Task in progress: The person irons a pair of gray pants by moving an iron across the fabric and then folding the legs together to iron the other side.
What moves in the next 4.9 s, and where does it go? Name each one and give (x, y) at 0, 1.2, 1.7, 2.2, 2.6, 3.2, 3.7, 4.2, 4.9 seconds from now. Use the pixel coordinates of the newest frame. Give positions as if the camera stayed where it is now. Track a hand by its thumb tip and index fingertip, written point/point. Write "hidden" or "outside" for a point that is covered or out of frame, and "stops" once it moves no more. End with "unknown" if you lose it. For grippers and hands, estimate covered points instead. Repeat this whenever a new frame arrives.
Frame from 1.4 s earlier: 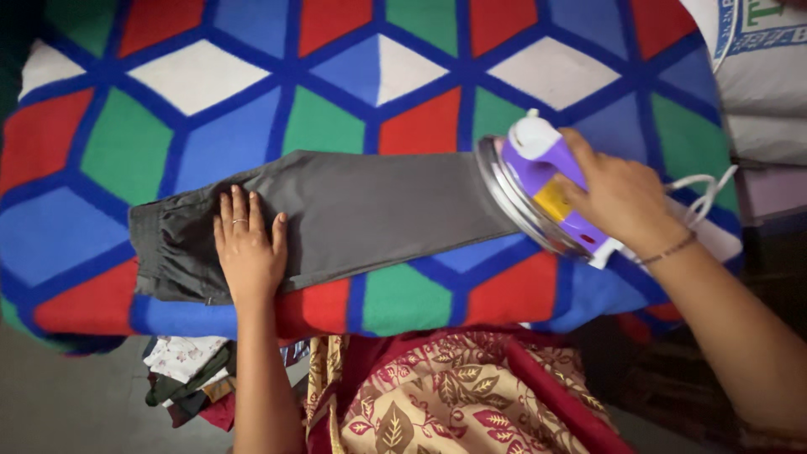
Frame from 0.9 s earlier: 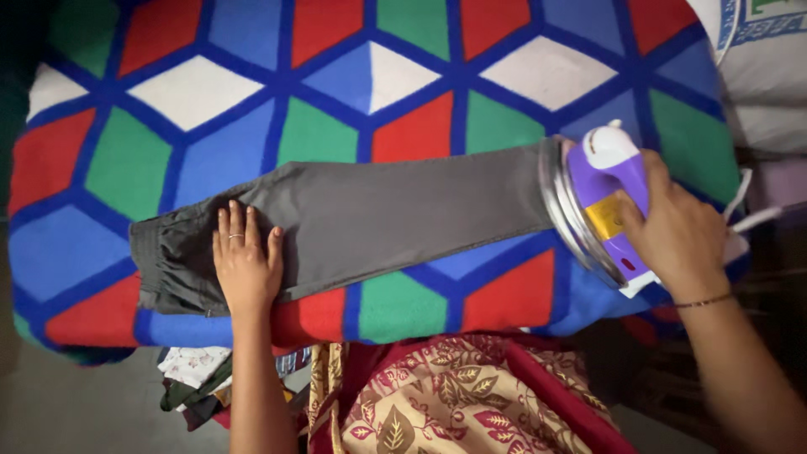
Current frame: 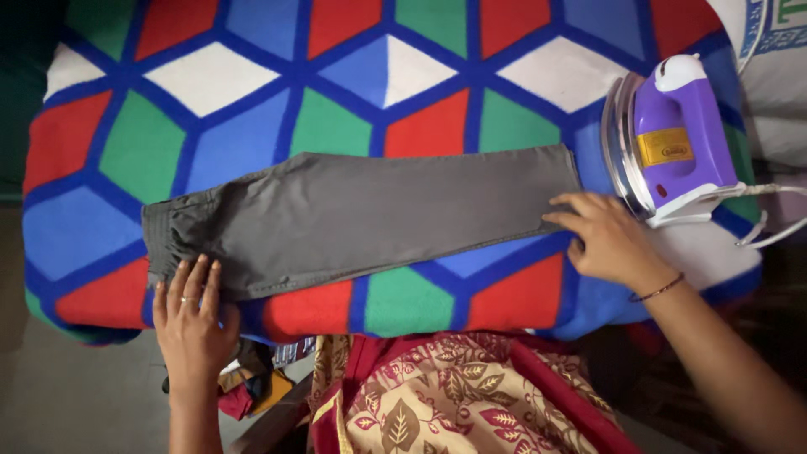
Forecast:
purple and white iron: (668, 145) (668, 145) (668, 145) (653, 151) (657, 149) (610, 173) (401, 222) (339, 205) (361, 243)
gray pants: (359, 217) (367, 242) (362, 219) (369, 225) (359, 227) (363, 213) stops
left hand: (230, 301)/(216, 261) (132, 268)/(144, 227) (202, 211)/(199, 192) (228, 223)/(211, 215) (212, 219)/(201, 214) (326, 283)/(265, 225) (322, 283)/(250, 237) (321, 283)/(232, 251) (205, 241)/(156, 243)
right hand: (577, 236)/(553, 213) (622, 99)/(602, 89) (524, 113)/(527, 112) (656, 108)/(693, 80) (673, 123)/(708, 101) (631, 155)/(663, 130) (411, 211)/(397, 187) (339, 188)/(330, 171) (364, 240)/(345, 218)

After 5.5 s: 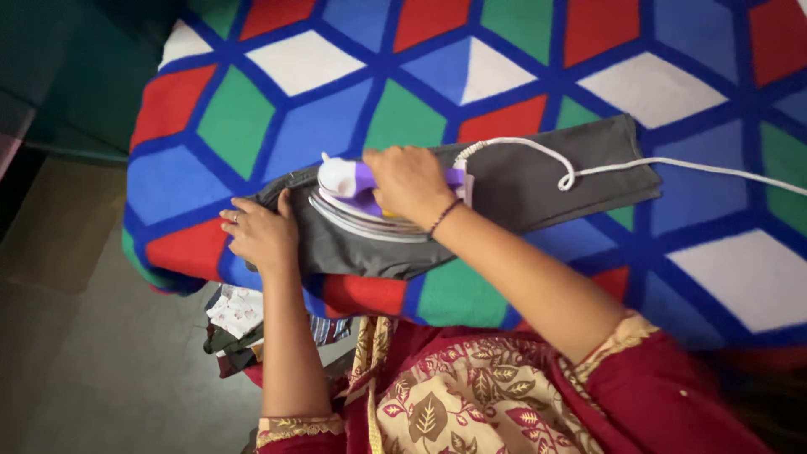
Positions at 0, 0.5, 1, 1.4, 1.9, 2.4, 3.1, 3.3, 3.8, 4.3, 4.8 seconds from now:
purple and white iron: (385, 198) (469, 236) (387, 197) (404, 239) (463, 233) (423, 185) (501, 224) (484, 195) (476, 166) (535, 239) (519, 142)
left hand: (285, 193)/(230, 201) (283, 195)/(228, 201) (278, 196)/(228, 201) (274, 198)/(229, 202) (298, 210)/(282, 180) (335, 207)/(315, 183) (400, 207)/(380, 177) (397, 205)/(378, 177) (397, 202)/(376, 173) (410, 200)/(386, 166) (415, 199)/(384, 168)
right hand: (380, 183)/(377, 164) (475, 234)/(457, 208) (382, 177)/(380, 163) (410, 226)/(399, 205) (465, 232)/(462, 211) (419, 173)/(418, 154) (502, 222)/(510, 184) (476, 180)/(496, 151) (470, 145)/(489, 104) (541, 223)/(572, 196) (519, 114)/(542, 93)

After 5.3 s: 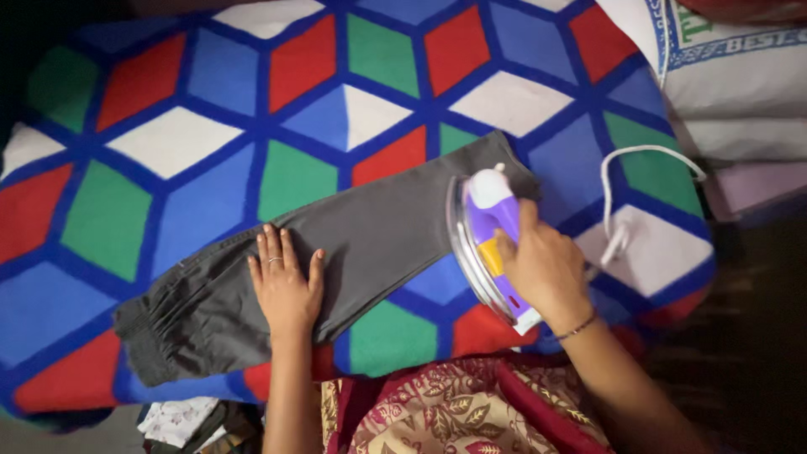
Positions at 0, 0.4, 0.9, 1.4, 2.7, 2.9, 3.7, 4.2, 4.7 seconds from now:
purple and white iron: (497, 247) (495, 193) (466, 169) (520, 230) (444, 222) (404, 185) (415, 253) (351, 218) (373, 275)
left hand: (319, 252)/(280, 230) (321, 252)/(280, 231) (319, 254)/(281, 235) (316, 253)/(276, 233) (314, 255)/(276, 235) (312, 254)/(274, 236) (276, 259)/(236, 242) (258, 261)/(242, 242) (260, 263)/(237, 245)
right hand: (500, 234)/(525, 211) (496, 169)/(523, 156) (458, 146)/(480, 125) (519, 205)/(554, 203) (428, 209)/(452, 191) (387, 163)/(409, 146) (395, 245)/(422, 226) (318, 196)/(345, 174) (346, 269)/(369, 245)

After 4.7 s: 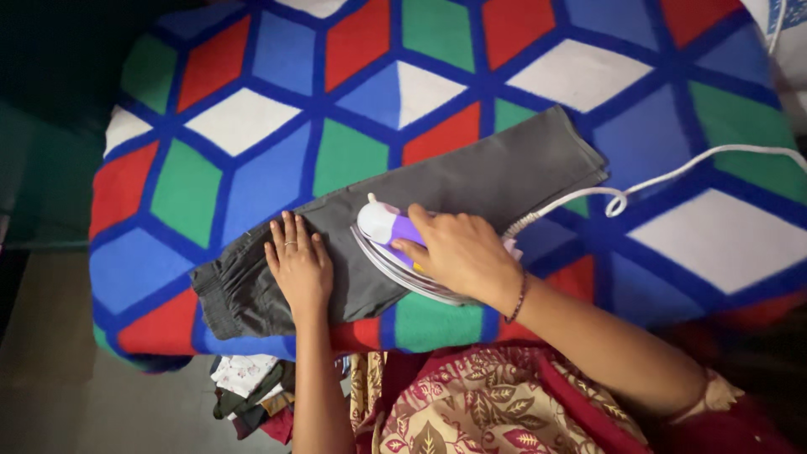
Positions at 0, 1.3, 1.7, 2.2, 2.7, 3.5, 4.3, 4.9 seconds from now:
purple and white iron: (422, 252) (347, 250) (355, 269) (405, 266) (335, 251) (420, 288) (433, 221) (463, 220)
left hand: (316, 235)/(296, 216) (253, 279)/(232, 255) (248, 278)/(233, 256) (242, 280)/(225, 256) (232, 277)/(223, 256) (232, 277)/(221, 255) (312, 248)/(295, 225) (394, 228)/(361, 200)
right hand: (396, 244)/(420, 222) (317, 254)/(334, 225) (327, 275)/(338, 241) (402, 279)/(398, 243) (335, 246)/(320, 231) (444, 289)/(413, 277) (427, 210)/(438, 185) (456, 203)/(480, 181)

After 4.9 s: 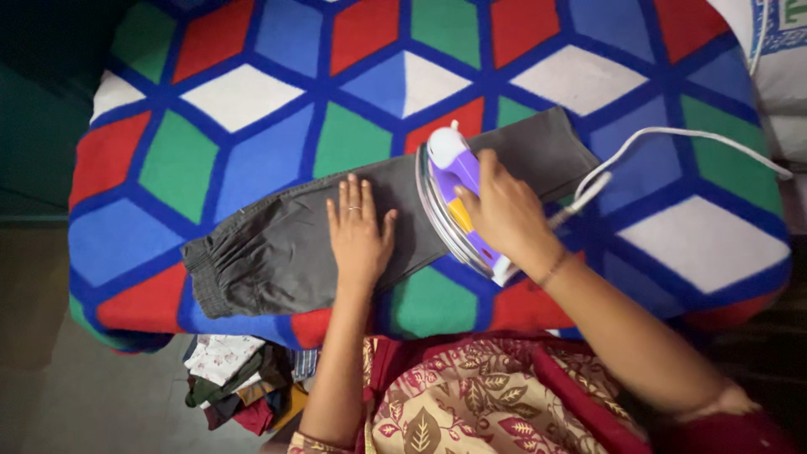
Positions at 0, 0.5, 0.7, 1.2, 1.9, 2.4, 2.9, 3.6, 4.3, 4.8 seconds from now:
purple and white iron: (463, 206) (463, 154) (502, 188) (612, 211) (654, 188) (649, 188) (648, 191) (510, 229) (426, 222) (459, 237)
gray pants: (388, 221) (388, 221) (388, 221) (388, 221) (397, 210) (395, 214) (388, 217) (378, 223) (371, 220) (371, 220)
left hand: (391, 213)/(360, 182) (400, 213)/(371, 185) (399, 214)/(370, 185) (391, 215)/(369, 188) (555, 192)/(545, 180) (558, 188)/(556, 178) (543, 172)/(544, 169) (213, 232)/(211, 228) (354, 213)/(336, 188) (369, 218)/(352, 189)
right hand: (458, 189)/(482, 168) (459, 130)/(478, 99) (501, 171)/(520, 145) (624, 193)/(657, 169) (664, 171)/(697, 165) (655, 172)/(680, 166) (655, 173)/(679, 165) (512, 235)/(501, 198) (413, 211)/(426, 183) (449, 228)/(477, 207)

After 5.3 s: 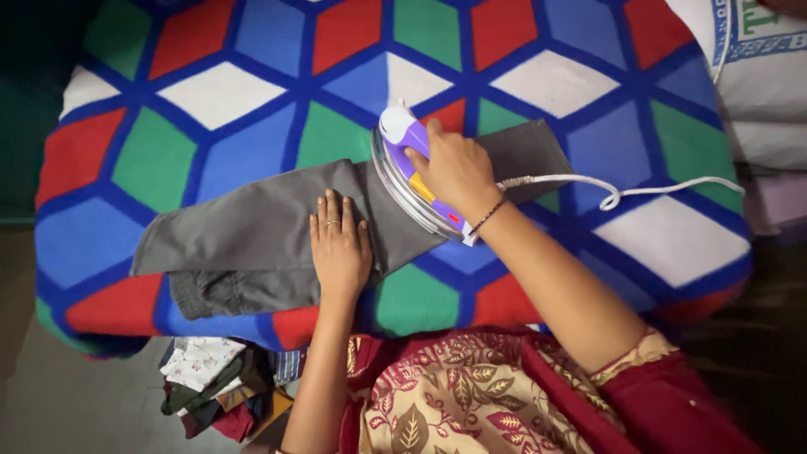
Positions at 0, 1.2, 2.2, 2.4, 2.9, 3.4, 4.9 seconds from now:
purple and white iron: (424, 177) (505, 175) (515, 137) (512, 135) (577, 225) (597, 225) (661, 167)
gray pants: (359, 223) (359, 223) (359, 223) (359, 223) (359, 223) (359, 223) (397, 222)
left hand: (361, 222)/(343, 197) (367, 222)/(345, 199) (371, 224)/(345, 199) (370, 225)/(343, 200) (372, 225)/(341, 199) (371, 226)/(339, 200) (445, 123)/(410, 83)
right hand: (408, 152)/(435, 137) (500, 147)/(533, 136) (513, 105)/(545, 96) (510, 104)/(539, 91) (581, 203)/(617, 200) (604, 201)/(644, 188) (671, 134)/(712, 132)

